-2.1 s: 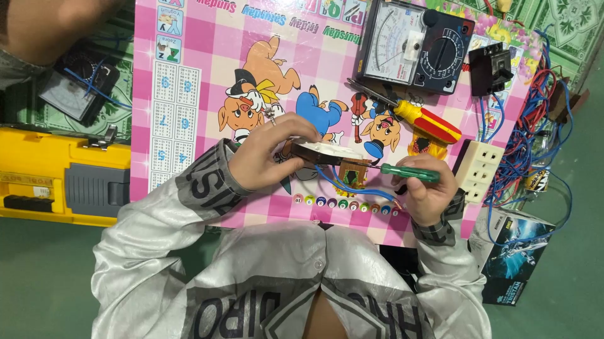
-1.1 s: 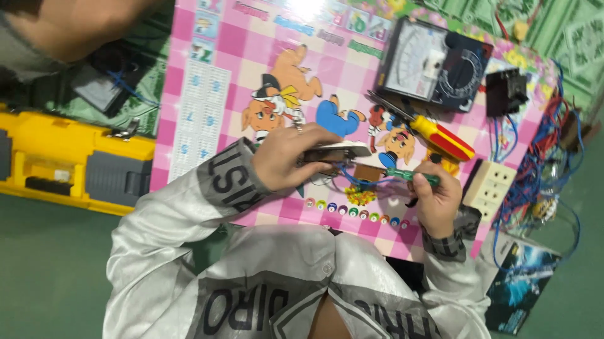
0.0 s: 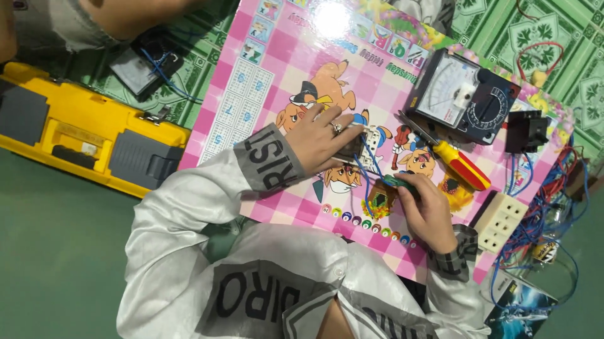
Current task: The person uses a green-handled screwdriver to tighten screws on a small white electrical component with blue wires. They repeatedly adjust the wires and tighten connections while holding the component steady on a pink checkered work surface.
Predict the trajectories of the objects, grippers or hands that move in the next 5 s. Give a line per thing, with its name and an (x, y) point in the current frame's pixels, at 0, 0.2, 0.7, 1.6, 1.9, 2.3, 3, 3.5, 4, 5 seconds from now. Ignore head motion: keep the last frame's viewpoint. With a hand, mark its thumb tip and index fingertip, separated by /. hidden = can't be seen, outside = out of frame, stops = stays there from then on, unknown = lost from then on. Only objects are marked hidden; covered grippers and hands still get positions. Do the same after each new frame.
green-handled screwdriver: (391, 181) (409, 185) (407, 211) (406, 199) (406, 201) (407, 201) (410, 201) (414, 201) (418, 201) (415, 213)
white electrical socket with blue wires: (353, 146) (363, 151) (371, 171) (373, 163) (375, 165) (376, 170) (372, 169) (381, 164) (378, 166) (379, 171)
left hand: (341, 163)/(362, 127) (356, 168)/(372, 132) (355, 191)/(363, 164) (364, 164)/(365, 164) (366, 168)/(368, 166) (357, 176)/(365, 167) (360, 185)/(369, 161) (362, 185)/(373, 156) (363, 187)/(373, 157) (362, 194)/(377, 167)
right hand: (403, 185)/(395, 176) (431, 186)/(425, 175) (405, 216)/(409, 207) (415, 200)/(407, 205) (415, 202)/(401, 206) (415, 202)/(403, 207) (412, 207)/(412, 194) (415, 208)/(420, 196) (417, 208)/(420, 195) (417, 216)/(413, 207)

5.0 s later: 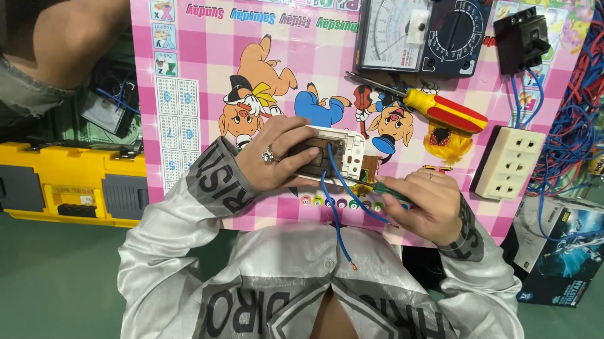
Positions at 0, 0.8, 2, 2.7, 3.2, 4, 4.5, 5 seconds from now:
green-handled screwdriver: (384, 189) (383, 186) (386, 180) (406, 186) (388, 198) (385, 195) stops
white electrical socket with blue wires: (328, 155) (329, 161) (325, 161) (323, 167) (322, 170) (325, 160) stops
left hand: (320, 184)/(321, 154) (319, 187)/(319, 151) (321, 182)/(318, 150) (305, 195)/(310, 157) (311, 193)/(306, 170) (317, 173)/(321, 169) (319, 185)/(325, 172) (319, 187)/(326, 174)
right hand: (386, 193)/(382, 183) (386, 194)/(383, 177) (386, 187)/(382, 168) (405, 195)/(401, 178) (390, 204)/(384, 189) (388, 200)/(380, 191) (394, 191)/(376, 186) (387, 205)/(380, 180)

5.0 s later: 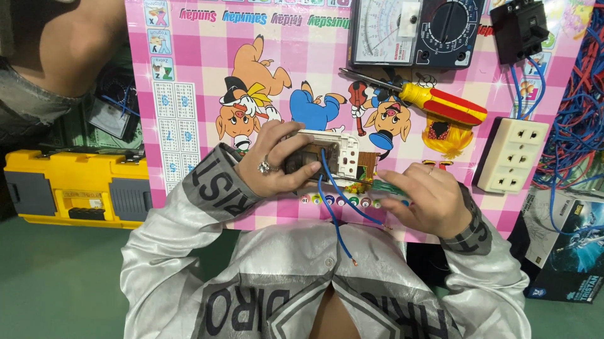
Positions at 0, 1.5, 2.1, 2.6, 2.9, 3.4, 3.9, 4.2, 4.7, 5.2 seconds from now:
green-handled screwdriver: (383, 187) (386, 200) (388, 187) (384, 195) (387, 199) (387, 188) stops
white electrical socket with blue wires: (322, 156) (321, 172) (322, 170) (318, 171) stops
left hand: (316, 184)/(322, 170) (311, 189)/(320, 189) (313, 185)/(319, 186) stops
right hand: (386, 200)/(378, 175) (395, 199)/(394, 197) (389, 191)/(388, 174) (389, 197)/(385, 181) (394, 199)/(385, 187) (390, 193)/(383, 178) (387, 199)/(384, 181) (392, 195)/(385, 187) (386, 194)/(386, 180) (392, 189)/(385, 186)

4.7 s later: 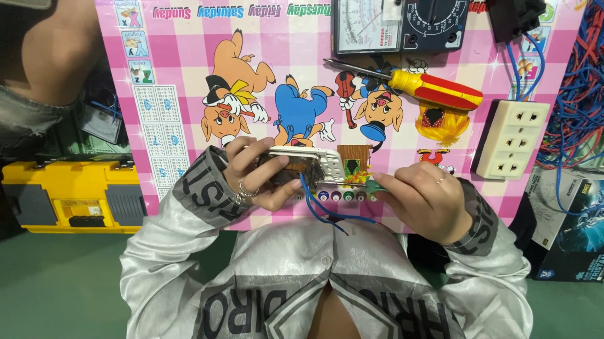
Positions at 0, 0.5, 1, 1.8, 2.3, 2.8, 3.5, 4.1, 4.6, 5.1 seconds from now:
green-handled screwdriver: (375, 186) (375, 185) (377, 189) (375, 182) (375, 186) (374, 188) (364, 193) (359, 181) stops
white electrical socket with blue wires: (304, 166) (304, 166) (304, 165) (304, 164) (303, 163) (305, 165) (321, 159) (325, 154) stops
left hand: (300, 184)/(302, 185) (302, 182)/(304, 184) (302, 180)/(304, 185) (302, 177)/(303, 183) (300, 174)/(301, 182) (301, 177)/(303, 184) (320, 170)/(327, 174) (323, 169)/(326, 169) (323, 170)/(324, 166) (323, 169)/(323, 163)
right hand: (378, 189)/(377, 175) (383, 184)/(375, 182) (385, 194)/(380, 175) (384, 196)/(374, 169) (379, 191)/(379, 180) (378, 203)/(374, 180) (344, 186)/(341, 178) (342, 177)/(341, 172) stops

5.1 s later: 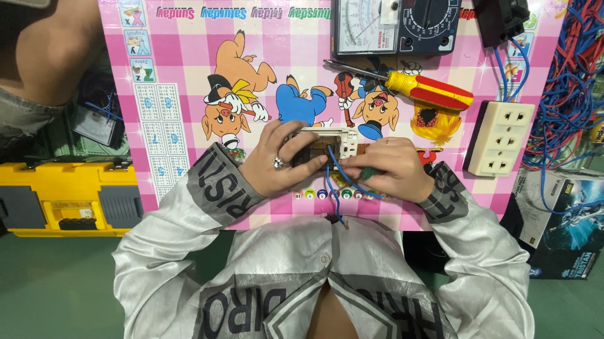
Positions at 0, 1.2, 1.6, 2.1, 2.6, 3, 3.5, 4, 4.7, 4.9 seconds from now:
green-handled screwdriver: (362, 174) (342, 122) (345, 124) (345, 123) (344, 124) (409, 80) (393, 144) (383, 143) (378, 139) (379, 132)
white electrical socket with blue wires: (322, 148) (313, 106) (316, 105) (316, 106) (316, 106) (304, 105) (305, 116) (304, 117) (302, 112) (304, 112)
left hand: (323, 165)/(323, 159) (315, 136)/(314, 111) (315, 136)/(316, 113) (316, 134)/(317, 114) (315, 134)/(316, 113) (301, 134)/(294, 113) (310, 131)/(307, 140) (308, 134)/(312, 143) (307, 125)/(314, 137) (309, 124)/(317, 134)
right hand: (345, 169)/(343, 165) (338, 126)/(332, 116) (339, 127)/(329, 121) (329, 128)/(330, 118) (330, 131)/(333, 117) (417, 94)/(411, 74) (398, 150)/(397, 138) (388, 146)/(385, 143) (385, 140)/(381, 125) (384, 139)/(382, 123)

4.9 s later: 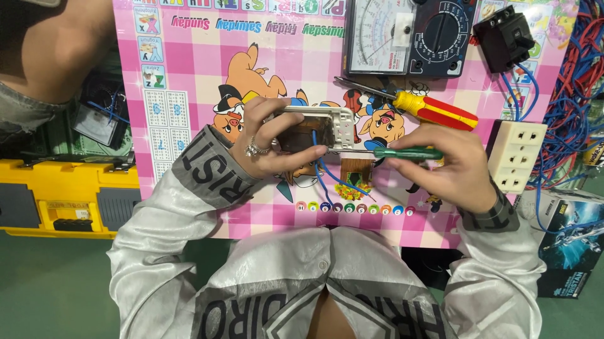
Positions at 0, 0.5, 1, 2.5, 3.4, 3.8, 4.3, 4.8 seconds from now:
green-handled screwdriver: (387, 153) (391, 129) (408, 137) (383, 151) (369, 168) (360, 168) (358, 165) (357, 162)
white electrical socket with blue wires: (314, 129) (293, 133) (310, 142) (304, 144) (322, 148) stops
left hand: (318, 140)/(327, 152) (300, 151)/(303, 141) (307, 162)/(309, 154) (299, 172)/(299, 166) (320, 174)/(320, 162) (322, 172)/(322, 155) stops
right hand: (391, 159)/(391, 145) (391, 135)/(393, 124) (426, 127)/(423, 124) (391, 156)/(391, 149) (343, 170)/(343, 165) (342, 161)/(343, 163) (343, 162)/(344, 161) (343, 158)/(341, 158)

